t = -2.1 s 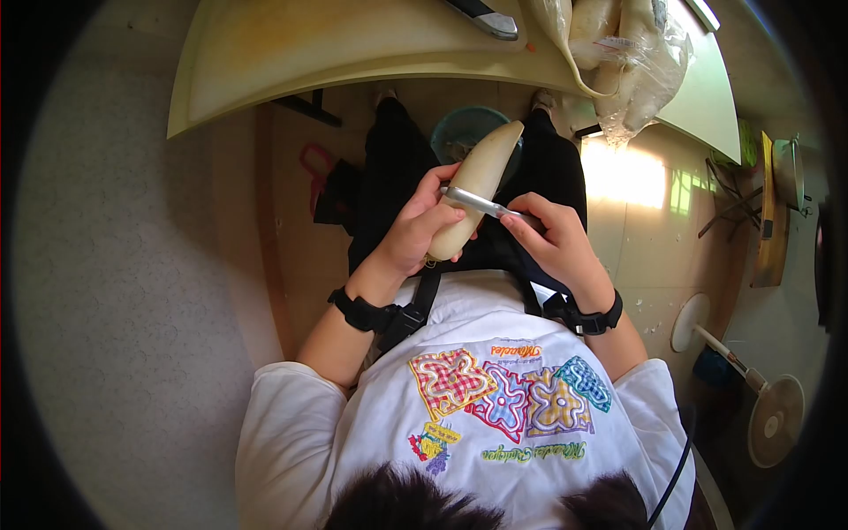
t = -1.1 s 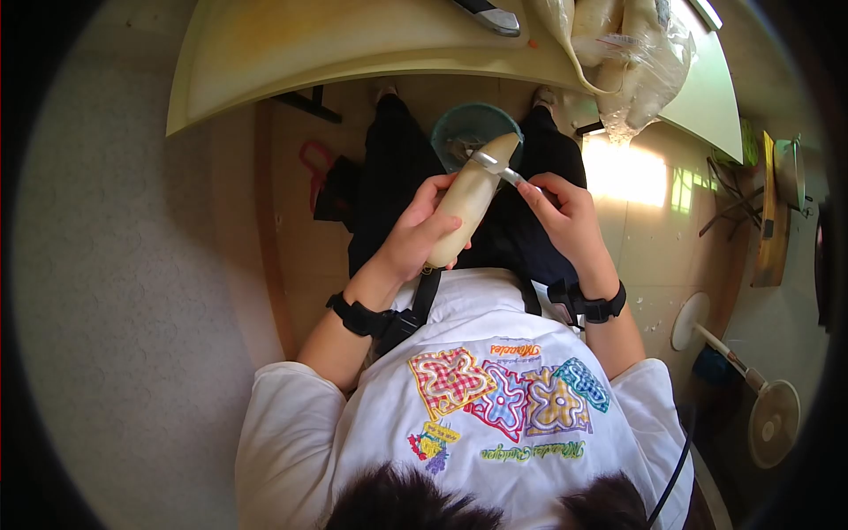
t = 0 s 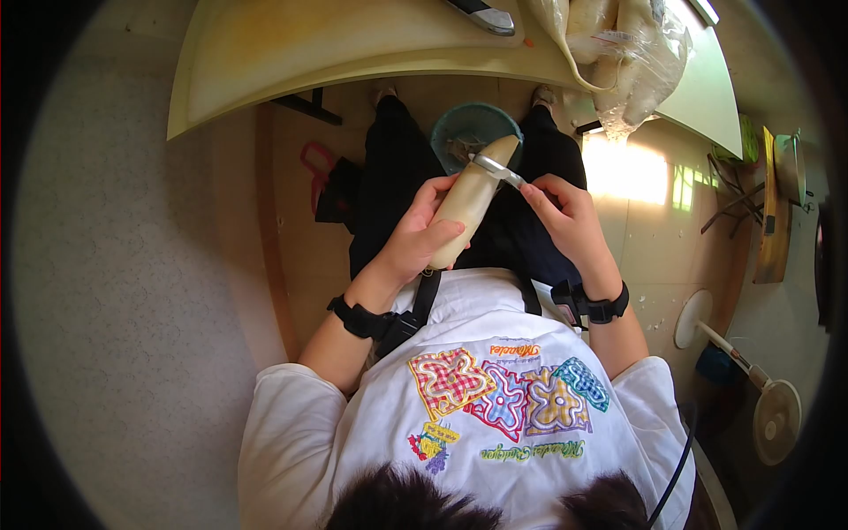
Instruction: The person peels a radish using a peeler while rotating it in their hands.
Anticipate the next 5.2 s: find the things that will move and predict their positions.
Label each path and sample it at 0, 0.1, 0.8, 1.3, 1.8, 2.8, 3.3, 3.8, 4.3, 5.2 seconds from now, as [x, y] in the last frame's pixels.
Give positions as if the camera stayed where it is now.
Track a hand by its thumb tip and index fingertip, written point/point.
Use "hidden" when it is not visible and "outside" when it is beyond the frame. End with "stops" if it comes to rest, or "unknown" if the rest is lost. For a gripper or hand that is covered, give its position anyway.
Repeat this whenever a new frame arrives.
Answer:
white daikon radish: [469, 200] [469, 200] [470, 205] [471, 207] [474, 206] [469, 193] [470, 200] [469, 206] [467, 207] [458, 227]
silver vegetable peeler: [515, 180] [516, 180] [533, 166] [536, 166] [552, 159] [566, 170] [526, 194] [511, 205] [510, 202] [508, 212]
right hand: [524, 189]/[528, 196] [525, 188]/[529, 195] [541, 176]/[542, 184] [543, 176]/[544, 186] [555, 168]/[555, 182] [570, 177]/[567, 199] [534, 203]/[537, 210] [520, 212]/[526, 218] [520, 211]/[527, 217] [517, 220]/[522, 223]

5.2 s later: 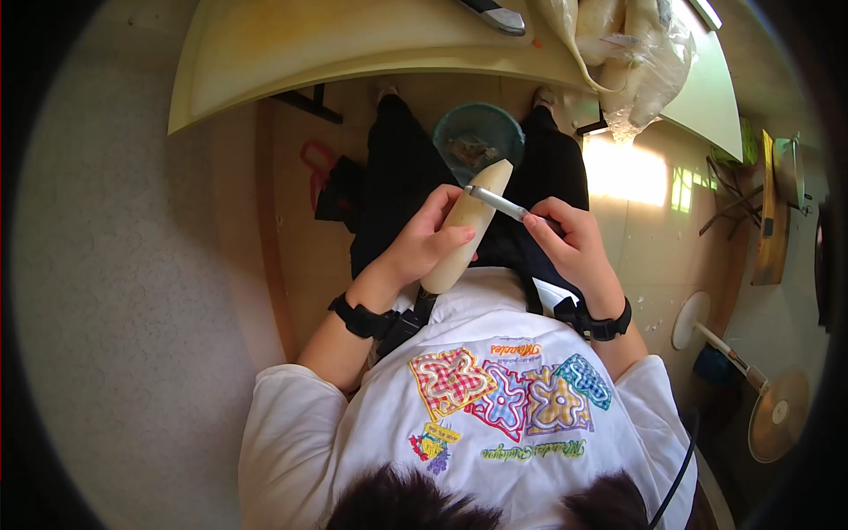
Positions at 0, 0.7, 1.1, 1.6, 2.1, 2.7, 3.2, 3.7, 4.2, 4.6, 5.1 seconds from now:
silver vegetable peeler: [515, 212] [513, 207] [537, 180] [534, 188] [504, 217] [502, 211] [521, 190] [539, 171] [524, 188] [500, 208] [500, 211]
left hand: [472, 230]/[473, 201] [480, 226]/[473, 188] [484, 237]/[479, 198] [469, 207]/[474, 200] [473, 218]/[472, 204] unknown
right hand: [525, 220]/[529, 223] [523, 215]/[530, 217] [542, 191]/[544, 200] [541, 200]/[542, 209] [512, 226]/[518, 228] [509, 223]/[518, 223] [528, 201]/[534, 207] [542, 183]/[542, 194] [533, 197]/[534, 205] [509, 218]/[516, 220] [506, 222]/[517, 221]

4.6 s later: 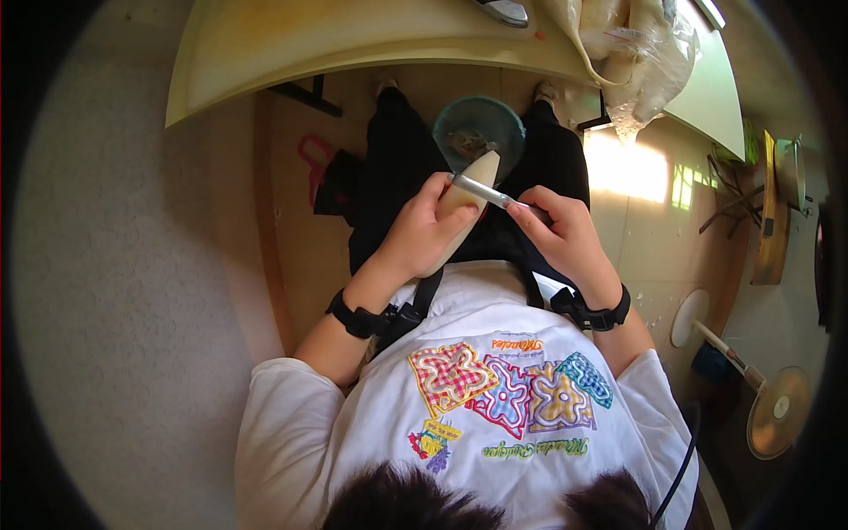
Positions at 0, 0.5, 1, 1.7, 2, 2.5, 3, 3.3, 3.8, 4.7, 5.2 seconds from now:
silver vegetable peeler: [502, 200] [502, 203] [512, 190] [540, 170] [541, 174] [497, 213] [496, 209] [501, 204] [502, 202] [506, 190] [539, 175]
right hand: [511, 210]/[517, 213] [508, 214]/[519, 213] [519, 200]/[527, 204] [545, 178]/[547, 187] [546, 185]/[546, 194] [508, 223]/[517, 222] [505, 221]/[518, 215] [513, 217]/[520, 212] [511, 213]/[518, 211] [517, 202]/[525, 202] [544, 187]/[545, 194]

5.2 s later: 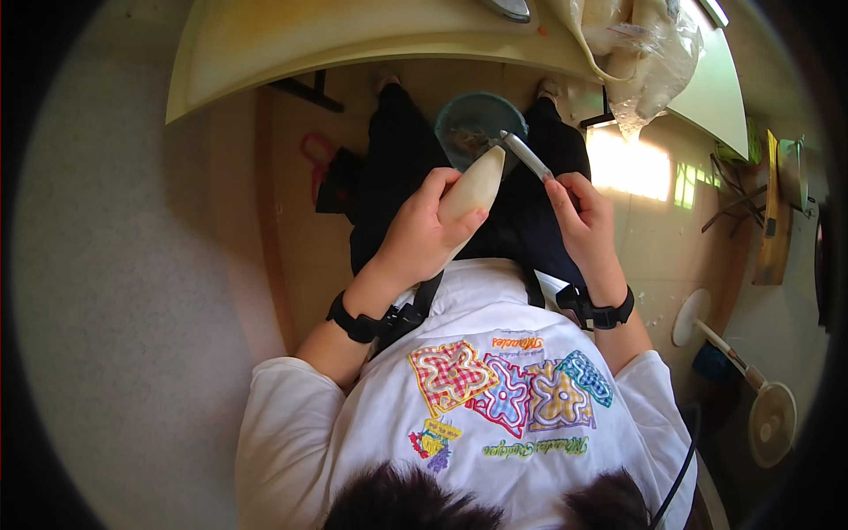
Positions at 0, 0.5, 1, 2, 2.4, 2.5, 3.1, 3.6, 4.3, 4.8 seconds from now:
silver vegetable peeler: [542, 171] [526, 194] [506, 216] [510, 204] [515, 202] [514, 200] [508, 193] [507, 188] [517, 192] [504, 198]
left hand: [485, 214]/[466, 184] [488, 220]/[473, 186] [488, 226]/[480, 183] [486, 225]/[481, 185] [489, 225]/[484, 186] [489, 224]/[485, 187] [484, 215]/[480, 179] [483, 211]/[475, 176] [474, 213]/[465, 174] [479, 227]/[471, 181]
right hand: [547, 183]/[549, 190] [533, 203]/[537, 207] [516, 224]/[525, 226] [516, 216]/[526, 217] [521, 211]/[533, 213] [521, 211]/[534, 212] [516, 204]/[530, 205] [514, 198]/[527, 195] [525, 203]/[535, 208] [512, 210]/[522, 208]

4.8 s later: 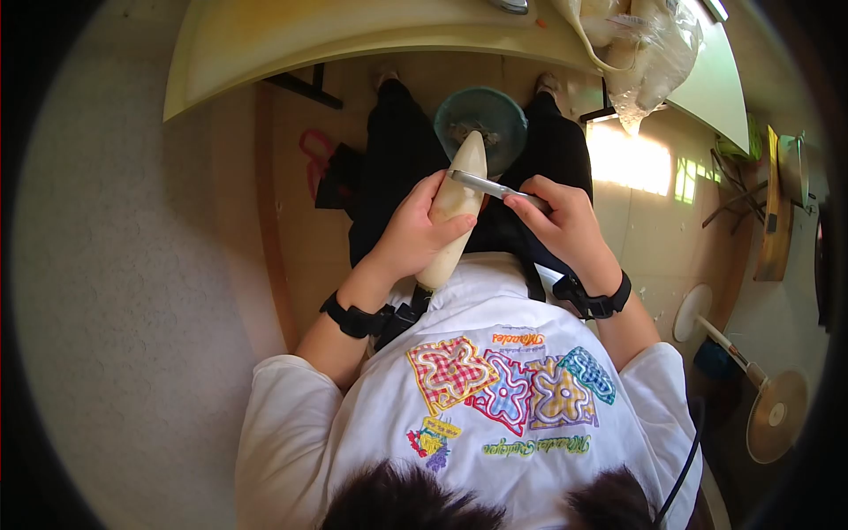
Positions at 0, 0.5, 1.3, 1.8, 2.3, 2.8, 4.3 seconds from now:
white daikon radish: [454, 209] [443, 200] [433, 199] [441, 205] [444, 199] [442, 195] [460, 200]
silver vegetable peeler: [501, 191] [519, 181] [515, 186] [518, 185] [529, 183] [542, 183] [500, 209]
left hand: [476, 219]/[467, 174] [462, 207]/[456, 169] [446, 204]/[448, 168] [448, 236]/[472, 173] [458, 226]/[472, 166] [457, 220]/[469, 155] [485, 229]/[466, 166]
right hand: [509, 202]/[520, 201] [524, 189]/[532, 198] [521, 192]/[526, 218] [524, 199]/[536, 195] [531, 197]/[551, 186] [550, 193]/[561, 189] [507, 226]/[512, 208]

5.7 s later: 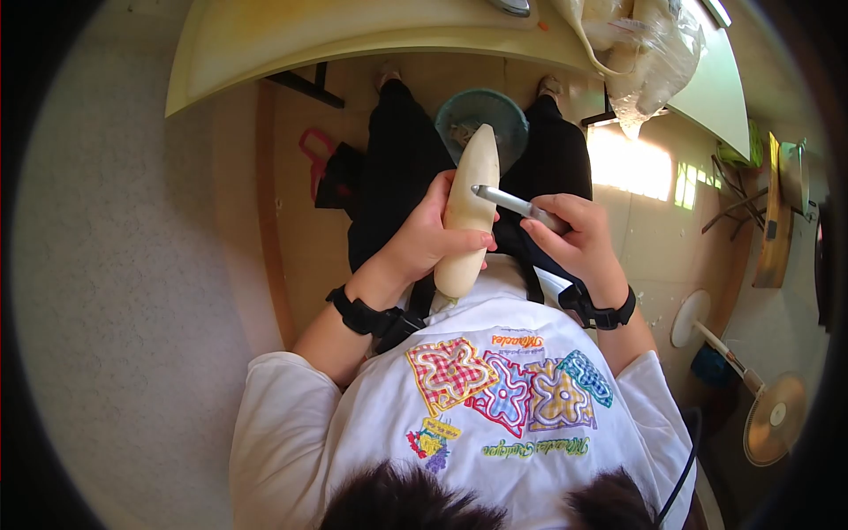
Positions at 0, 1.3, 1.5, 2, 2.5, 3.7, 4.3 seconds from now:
silver vegetable peeler: [523, 208] [509, 218] [513, 213] [521, 204] [526, 198] [546, 174] [561, 158]
left hand: [488, 238]/[478, 175] [486, 238]/[478, 179] [485, 242]/[477, 180] [486, 246]/[479, 180] [487, 251]/[480, 182] [493, 262]/[490, 193] [482, 247]/[477, 183]
right hand: [527, 224]/[533, 208] [512, 234]/[520, 218] [516, 229]/[523, 214] [522, 221]/[531, 208] [526, 214]/[535, 200] [542, 192]/[552, 181] [549, 183]/[555, 171]

